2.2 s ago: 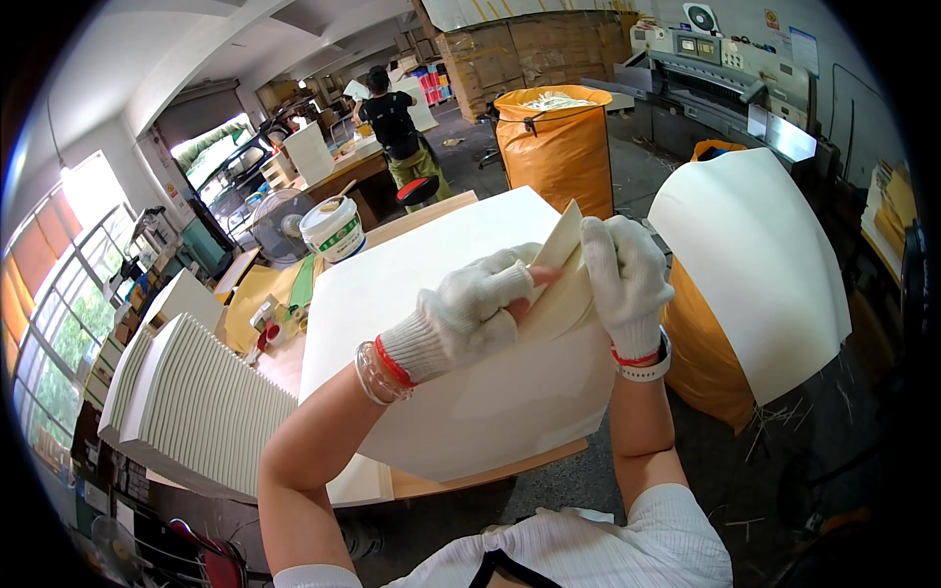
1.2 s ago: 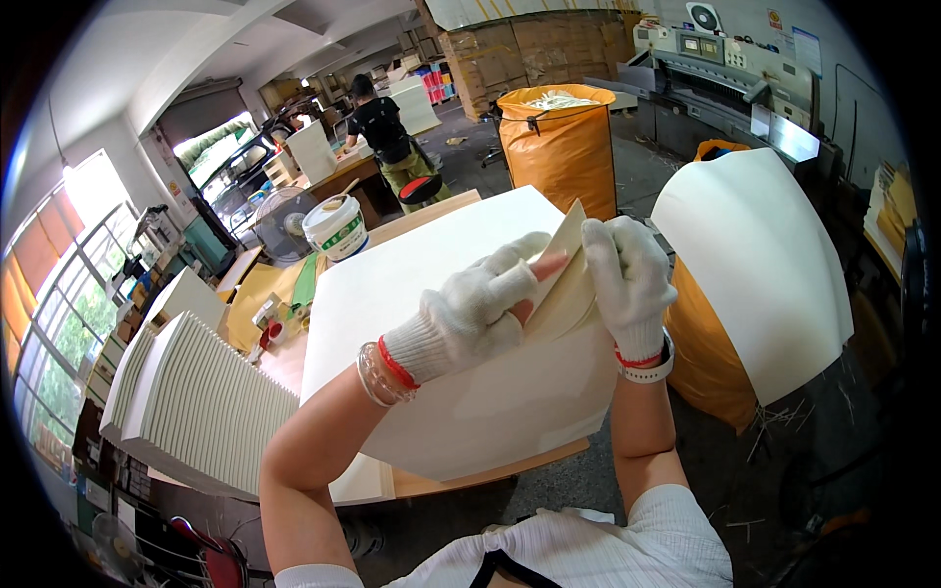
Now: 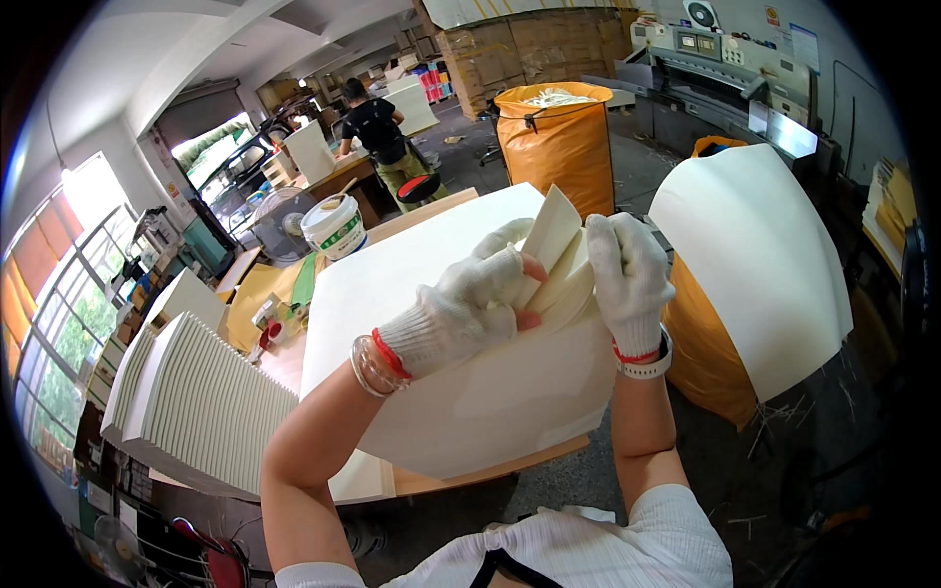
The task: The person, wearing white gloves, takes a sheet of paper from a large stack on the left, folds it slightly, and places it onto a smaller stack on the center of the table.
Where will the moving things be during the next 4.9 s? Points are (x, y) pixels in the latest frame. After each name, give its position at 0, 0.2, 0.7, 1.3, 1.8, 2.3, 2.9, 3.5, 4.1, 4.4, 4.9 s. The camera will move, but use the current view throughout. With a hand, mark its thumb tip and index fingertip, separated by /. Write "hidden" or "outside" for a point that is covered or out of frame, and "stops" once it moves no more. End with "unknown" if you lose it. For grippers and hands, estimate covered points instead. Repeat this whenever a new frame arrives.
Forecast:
batch of white paper sheets: (429, 268) (429, 270) (408, 282) (144, 362) (270, 402) (314, 446) (315, 450) (357, 469) stops
batch of white paper sheets: hidden hidden hidden (408, 305) (408, 305) (408, 305) (408, 305) (408, 305) (451, 260) (438, 268) (436, 265)
left hand: (530, 323)/(537, 282) (528, 320)/(539, 278) (516, 316)/(516, 285) (130, 341)/(119, 331) (338, 402)/(322, 383) (324, 502)/(319, 487) (321, 506)/(320, 493) (288, 463)/(276, 441) (500, 327)/(510, 310) (513, 311)/(509, 306) (525, 339)/(509, 300)
right hand: (592, 234)/(593, 228) (594, 238)/(594, 230) (541, 314)/(532, 282) (311, 453)/(287, 425) (381, 443)/(368, 442) (390, 494)/(389, 470) (396, 495)/(392, 477) (446, 466)/(442, 456) (608, 265)/(605, 246) (575, 234)/(574, 228) (588, 228)/(588, 236)

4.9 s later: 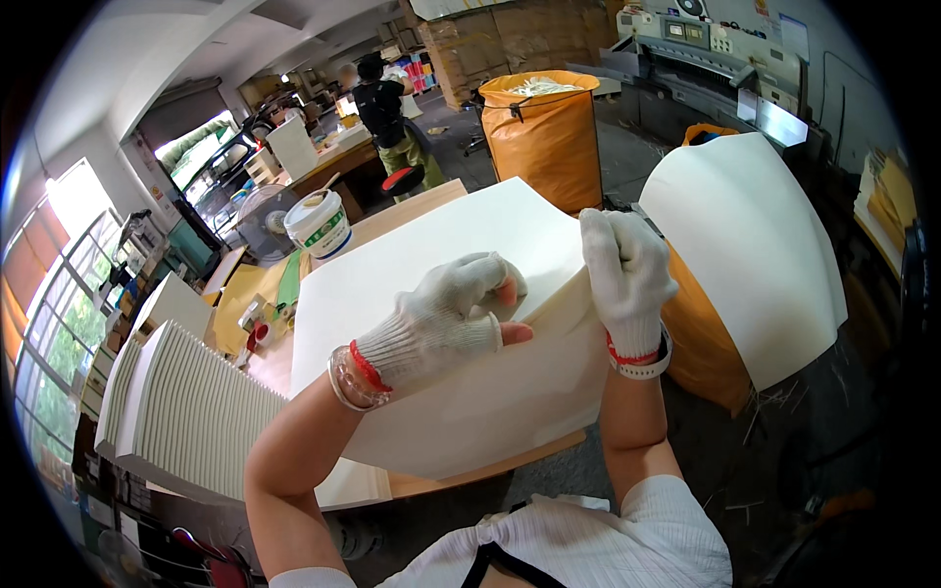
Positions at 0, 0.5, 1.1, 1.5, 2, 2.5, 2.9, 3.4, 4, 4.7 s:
left hand: (520, 342)/(502, 302) (520, 336)/(523, 298) (520, 330)/(541, 292) (510, 328)/(535, 298) (508, 326)/(531, 306) (510, 327)/(539, 296) (515, 332)/(538, 295) (513, 330)/(538, 297) (521, 332)/(534, 298) (517, 325)/(539, 282)
right hand: (586, 224)/(585, 231) (588, 229)/(584, 220) (585, 229)/(587, 226) (582, 235)/(583, 217) (586, 229)/(587, 231) (585, 228)/(590, 239) (586, 229)/(590, 242) (587, 230)/(589, 235) (586, 233)/(587, 233) (595, 240)/(599, 240)

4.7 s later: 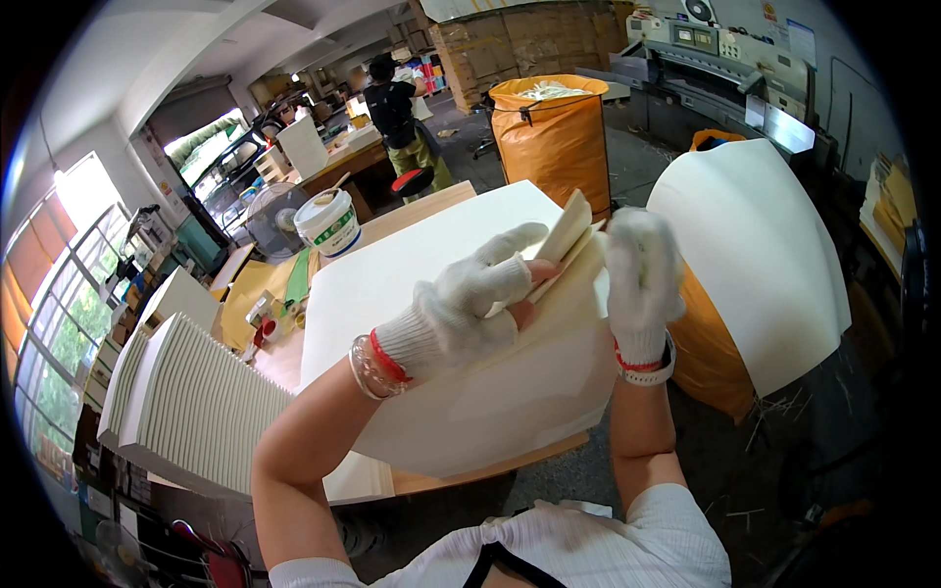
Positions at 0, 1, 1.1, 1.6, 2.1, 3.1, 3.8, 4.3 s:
batch of white paper sheets: (429, 269) (152, 338) (144, 367) (319, 396) (363, 430) (357, 437) (358, 480) (358, 480)
batch of white paper sheets: hidden (442, 291) (442, 291) (442, 291) (442, 291) (442, 291) (442, 291) (438, 263)
left hand: (526, 323)/(548, 281) (123, 317)/(110, 307) (138, 355)/(120, 349) (337, 418)/(320, 403) (325, 506)/(323, 490) (313, 504)/(305, 492) (473, 353)/(490, 326) (510, 312)/(512, 309)
right hand: (603, 241)/(606, 241) (318, 452)/(297, 424) (303, 464)/(279, 430) (361, 454)/(355, 435) (399, 495)/(395, 466) (405, 503)/(403, 483) (630, 282)/(635, 269) (571, 236)/(579, 236)

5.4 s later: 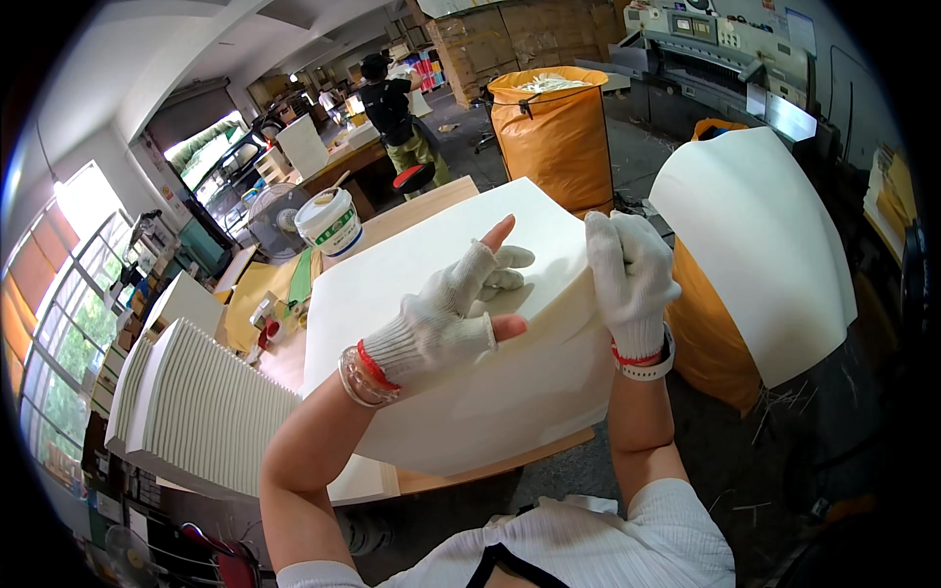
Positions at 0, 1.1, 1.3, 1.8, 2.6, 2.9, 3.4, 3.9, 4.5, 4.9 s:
left hand: (530, 350)/(504, 217) (514, 334)/(539, 292) (517, 322)/(540, 291) (526, 320)/(526, 302) (520, 325)/(545, 284) (524, 322)/(542, 285) (528, 327)/(540, 295) (526, 338)/(543, 293) (528, 335)/(534, 297) (504, 314)/(536, 252)
right hand: (589, 231)/(590, 226) (593, 228)/(591, 227) (594, 229)/(593, 230) (590, 237)/(593, 224) (595, 231)/(599, 231) (592, 230)/(597, 239) (594, 225)/(601, 244) (594, 227)/(598, 236) (597, 226)/(604, 245) (591, 280)/(596, 271)

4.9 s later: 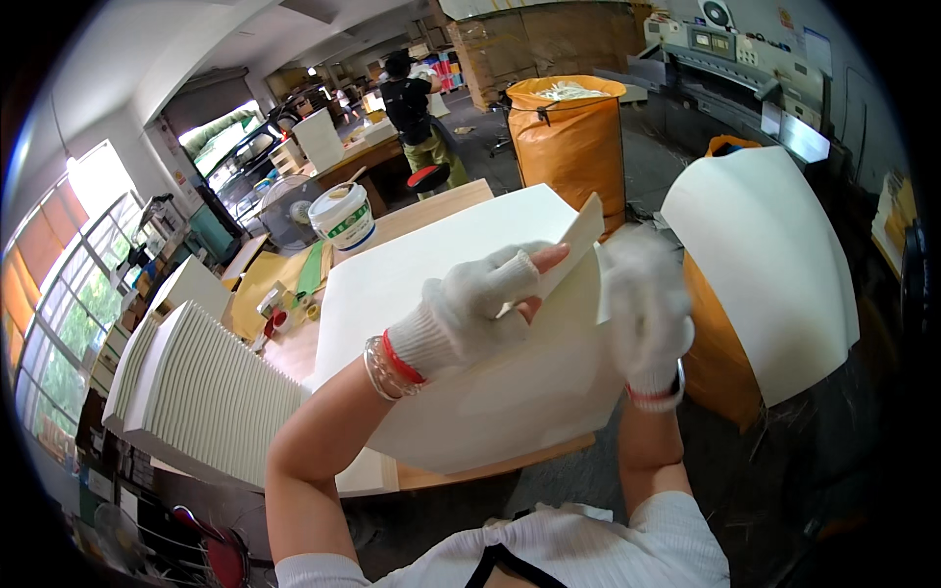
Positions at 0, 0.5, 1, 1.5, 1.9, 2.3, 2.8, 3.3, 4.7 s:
batch of white paper sheets: (445, 265) (399, 265) (158, 357) (275, 385) (315, 433) (313, 437) (313, 438) (365, 474) (365, 474)
batch of white paper sheets: hidden (392, 316) (392, 316) (392, 316) (392, 316) (392, 316) (392, 316) (392, 316) (461, 258)
left hand: (520, 313)/(555, 254) (410, 227)/(433, 180) (143, 330)/(118, 322) (339, 399)/(316, 376) (321, 488)/(314, 472) (315, 495)/(315, 486) (316, 496)/(315, 493) (299, 480)/(287, 464) (527, 338)/(521, 315)
right hand: (607, 283)/(612, 276) (429, 402)/(416, 377) (326, 456)/(296, 430) (359, 444)/(361, 431) (387, 479)/(390, 457) (395, 487)/(390, 468) (397, 489)/(390, 469) (420, 493)/(418, 482) (606, 249)/(606, 227)

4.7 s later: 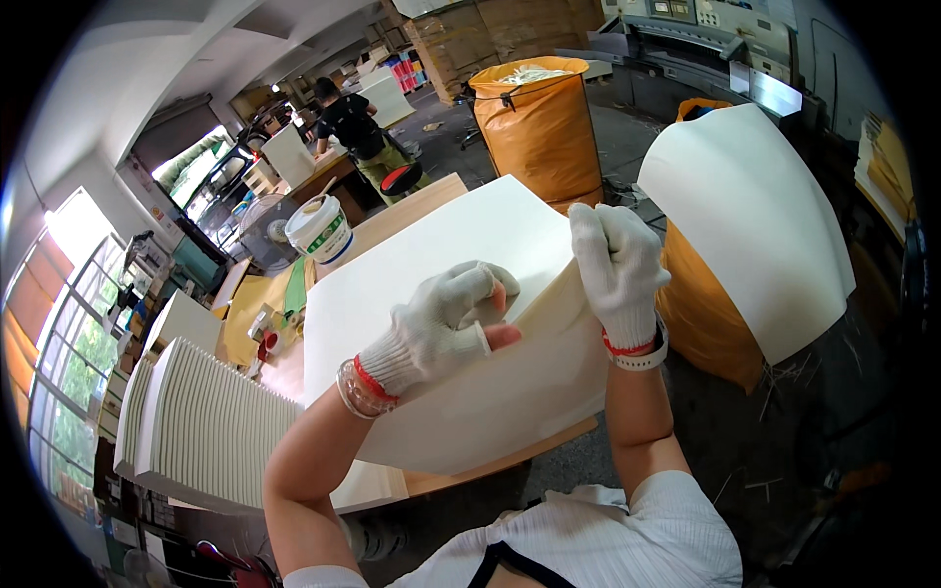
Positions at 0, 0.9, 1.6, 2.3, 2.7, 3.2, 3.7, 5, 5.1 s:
batch of white paper sheets: (426, 262) (416, 274) (412, 281) (413, 282) (414, 283) (414, 283) (415, 282) (416, 277) (423, 281)
left hand: (503, 336)/(493, 313) (500, 333)/(513, 308) (505, 318)/(529, 286) (499, 324)/(525, 300) (515, 328)/(531, 292) (520, 332)/(535, 282) (520, 330)/(531, 288) (508, 321)/(526, 281) (500, 323)/(514, 273)
right hand: (572, 233)/(570, 210) (576, 225)/(577, 217) (578, 215)/(595, 246) (579, 219)/(595, 249) (583, 216)/(597, 248) (583, 216)/(594, 243) (585, 215)/(598, 249) (589, 225)/(593, 222) (541, 273)/(544, 260)

